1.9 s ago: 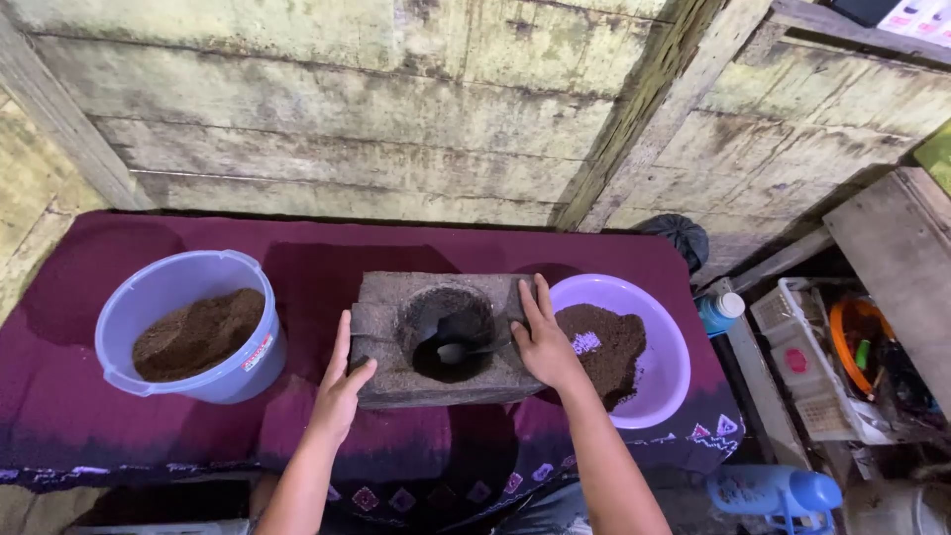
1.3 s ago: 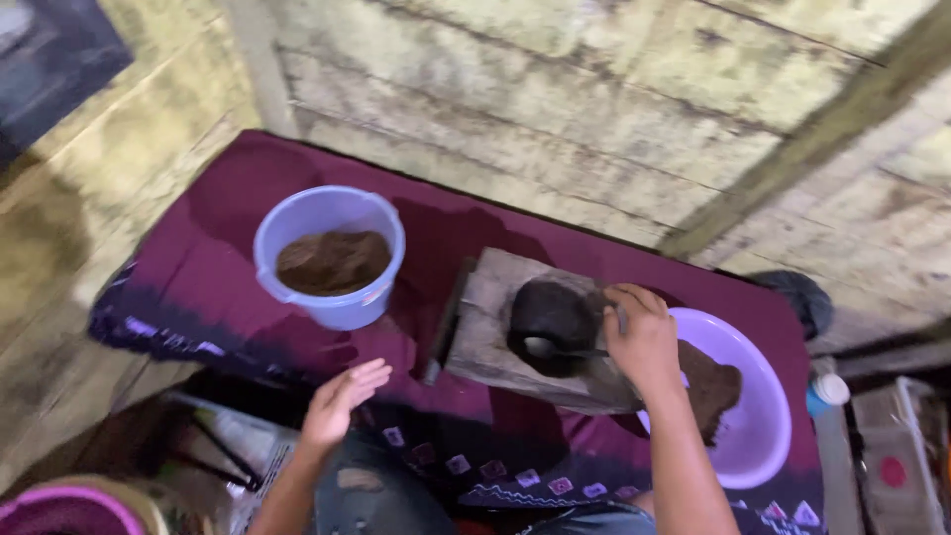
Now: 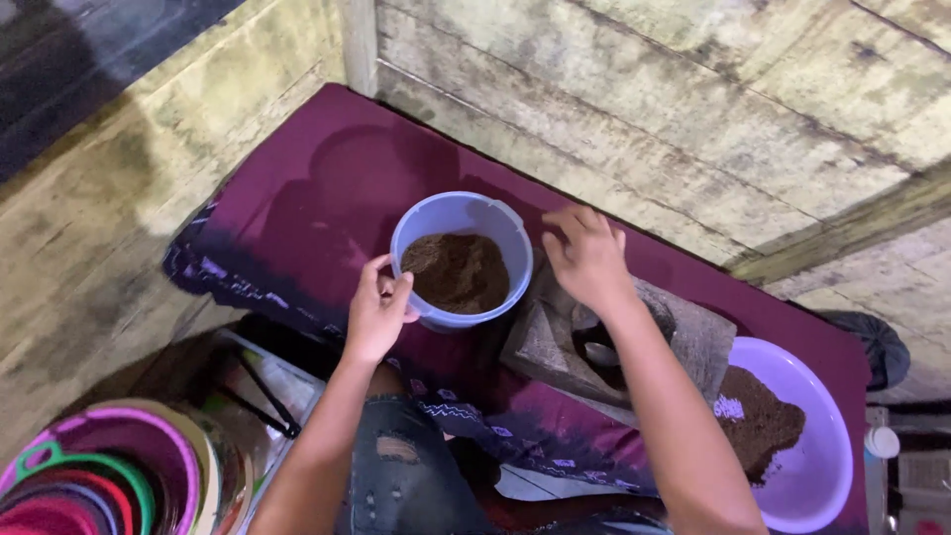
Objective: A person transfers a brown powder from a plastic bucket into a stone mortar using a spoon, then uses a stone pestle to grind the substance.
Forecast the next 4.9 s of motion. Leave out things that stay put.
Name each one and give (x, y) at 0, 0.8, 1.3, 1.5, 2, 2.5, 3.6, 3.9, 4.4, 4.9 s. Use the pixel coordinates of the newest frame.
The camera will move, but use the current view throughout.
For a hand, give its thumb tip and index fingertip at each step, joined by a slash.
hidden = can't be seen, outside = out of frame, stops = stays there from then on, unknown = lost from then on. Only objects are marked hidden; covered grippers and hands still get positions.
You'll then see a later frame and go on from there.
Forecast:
metal spoon: (606, 357) (624, 348) (582, 279) (494, 237) (468, 241) (474, 258) (476, 266) (483, 255) (481, 229) (623, 294)
left hand: (408, 276)/(390, 260) (411, 278)/(392, 245) (396, 220)/(403, 208) (401, 213)/(413, 205) (401, 216)/(412, 208) (402, 216)/(414, 206) (403, 217)/(415, 208) (396, 227)/(412, 196) (402, 235)/(443, 210) (530, 254)/(577, 248)
right hand: (550, 238)/(542, 222) (629, 368)/(643, 349) (628, 284)/(620, 295) (527, 241)/(518, 247) (514, 244)/(500, 253) (505, 263)/(510, 275) (496, 260)/(494, 264) (503, 250)/(499, 248) (505, 214)/(497, 225) (652, 288)/(645, 294)

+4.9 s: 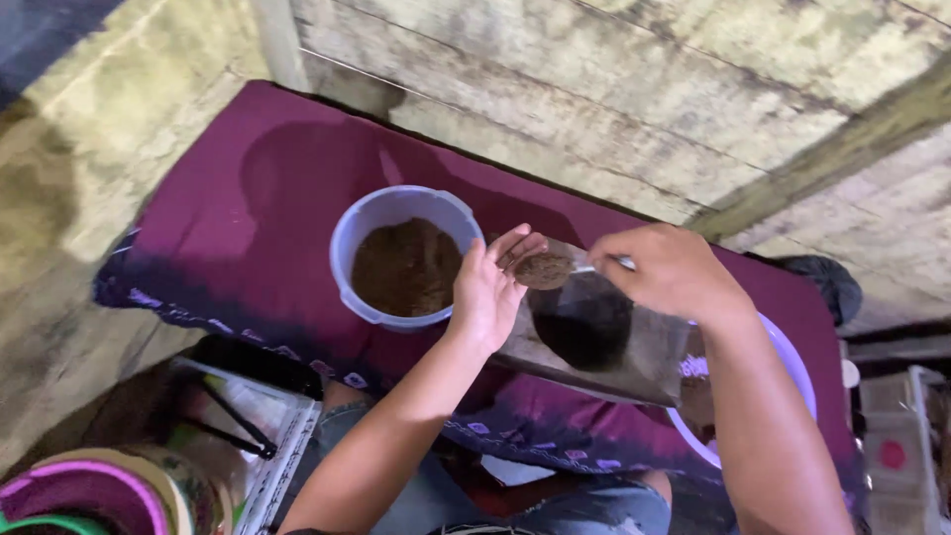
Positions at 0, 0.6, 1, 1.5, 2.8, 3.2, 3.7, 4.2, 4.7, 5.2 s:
metal spoon: (572, 269) (590, 291) (591, 289) (593, 309) (589, 329) (591, 331) (621, 300) (519, 270) (436, 283) (442, 266)
left hand: (476, 239)/(524, 226) (551, 279)/(575, 270) (554, 280)/(576, 276) (557, 288)/(577, 287) (559, 289)/(580, 292) (557, 290)/(578, 291) (524, 298)/(548, 298) (341, 261)/(335, 230) (351, 256)/(335, 226) (334, 257)/(339, 226)
right hand: (600, 260)/(595, 266) (622, 316)/(607, 299) (624, 316)/(612, 296) (621, 323)/(610, 324) (609, 333)/(591, 347) (615, 337)/(612, 348) (648, 329)/(641, 341) (554, 291)/(541, 290) (469, 271)/(476, 293) (468, 249)/(465, 259)

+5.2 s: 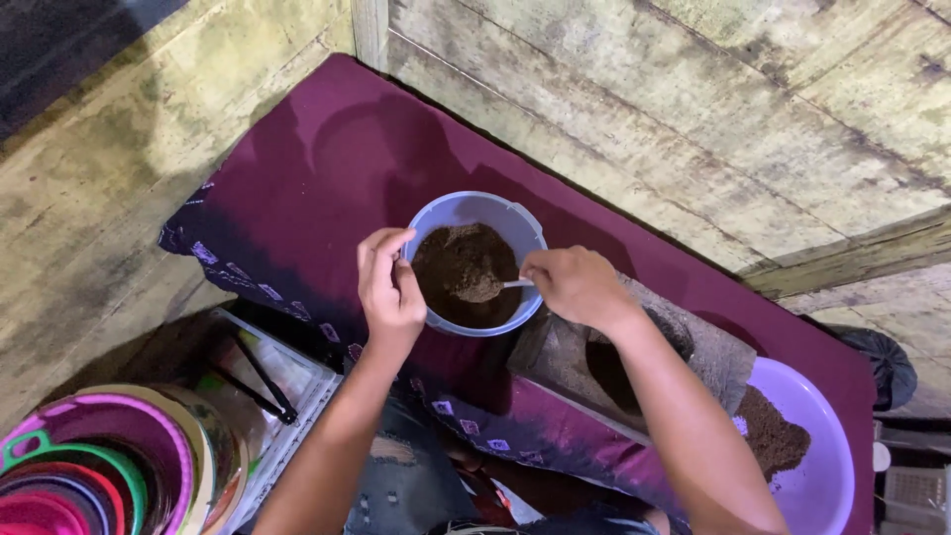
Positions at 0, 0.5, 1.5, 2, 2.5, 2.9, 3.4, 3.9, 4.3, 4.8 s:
metal spoon: (502, 285) (497, 250) (684, 350) (669, 387) (656, 380) (668, 377) (658, 367) (650, 366) (654, 372) (670, 340)
left hand: (401, 259)/(415, 231) (401, 240)/(417, 210) (625, 313)/(644, 300) (628, 337)/(654, 342) (629, 339)/(656, 351) (632, 341)/(657, 354) (627, 334)/(651, 349) (625, 336)/(650, 350) (623, 338)/(648, 350) (619, 329)/(644, 341)
right hand: (532, 273)/(526, 281) (537, 233)/(526, 247) (720, 384)/(707, 370) (678, 382)/(668, 377) (661, 370)/(658, 379) (676, 387)/(666, 390) (671, 368)/(658, 367) (655, 376)/(654, 382) (656, 370)/(650, 369) (723, 317)/(708, 333)

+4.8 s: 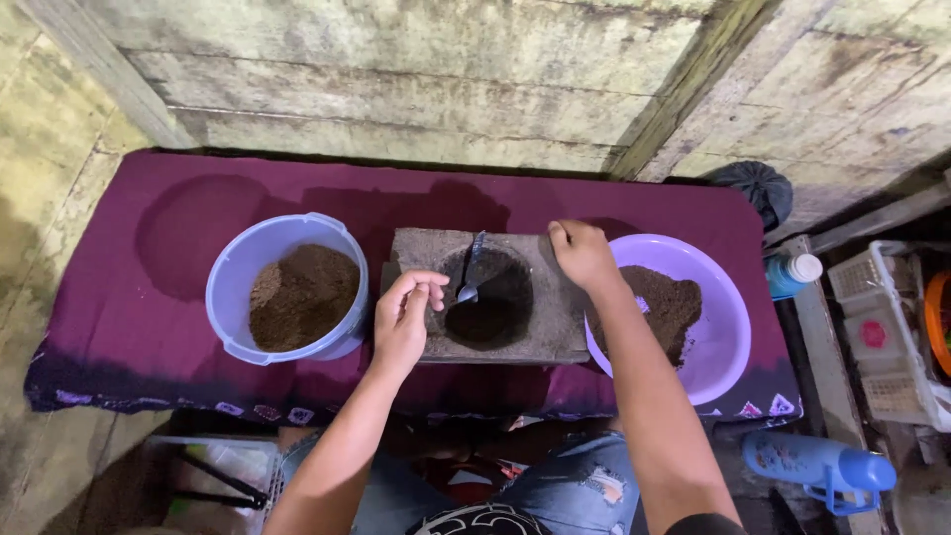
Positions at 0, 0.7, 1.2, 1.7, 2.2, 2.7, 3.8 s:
metal spoon: (471, 270) (487, 284) (479, 291) (478, 285) (482, 276) (512, 325) (488, 295)
left hand: (421, 284)/(447, 284) (498, 284)/(490, 286) (481, 281)/(473, 289) (476, 289)/(475, 298) (482, 277)/(479, 285) (519, 321)/(502, 330) (492, 292)/(482, 303)

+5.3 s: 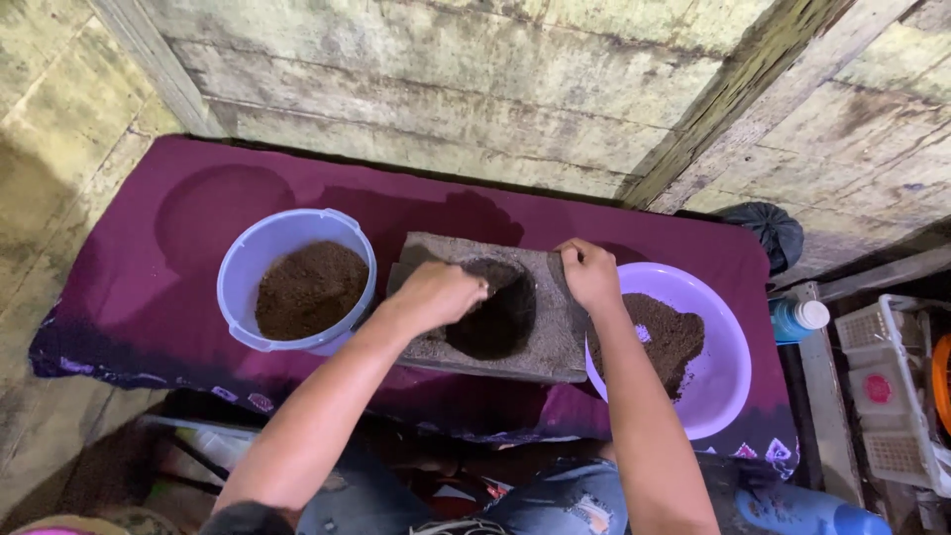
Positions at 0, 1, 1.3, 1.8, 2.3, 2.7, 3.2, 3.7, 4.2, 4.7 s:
metal spoon: (478, 296) (506, 245) (504, 244) (514, 290) (479, 276) (486, 286) (480, 296) (442, 260) (361, 276) (283, 292)
left hand: (483, 302)/(464, 308) (500, 262)/(498, 264) (484, 259)/(490, 264) (500, 295)/(497, 307) (475, 286)/(466, 295) (449, 278)/(434, 282) (436, 290)/(429, 299) (327, 380)/(345, 369) (223, 297)/(198, 266) (231, 300)/(210, 265)
right hand: (568, 249)/(553, 254) (569, 251)/(554, 255) (568, 250)/(553, 255) (567, 249)/(554, 254) (568, 249)/(555, 254) (567, 247)/(555, 252) (504, 288)/(499, 286) (498, 271)/(494, 273) (322, 246)/(319, 249) (323, 274)/(321, 286)

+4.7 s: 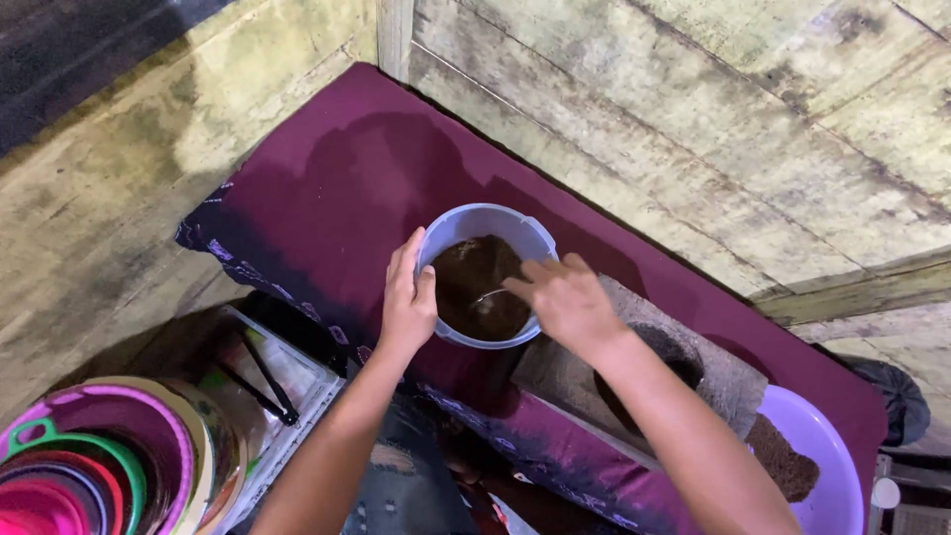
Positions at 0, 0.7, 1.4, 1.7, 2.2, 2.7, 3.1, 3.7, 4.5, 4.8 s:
metal spoon: (495, 293) (510, 300) (514, 263) (512, 249) (615, 315) (688, 369) (672, 393) (669, 386) (672, 390) (684, 381)
left hand: (427, 271)/(422, 230) (427, 270)/(423, 230) (431, 245)/(438, 208) (424, 240)/(473, 217) (509, 270)/(567, 259) (647, 347)/(671, 341) (656, 353)/(675, 355) (660, 358)/(677, 362) (655, 352)/(676, 356) (658, 348)/(679, 358)
right hand: (528, 287)/(515, 294) (531, 286)/(524, 304) (552, 242)/(538, 258) (555, 224)/(533, 240) (658, 300)/(637, 308) (723, 404)/(701, 382) (692, 409)/(679, 416) (687, 401)/(665, 401) (684, 405)/(671, 410) (698, 385)/(691, 376)

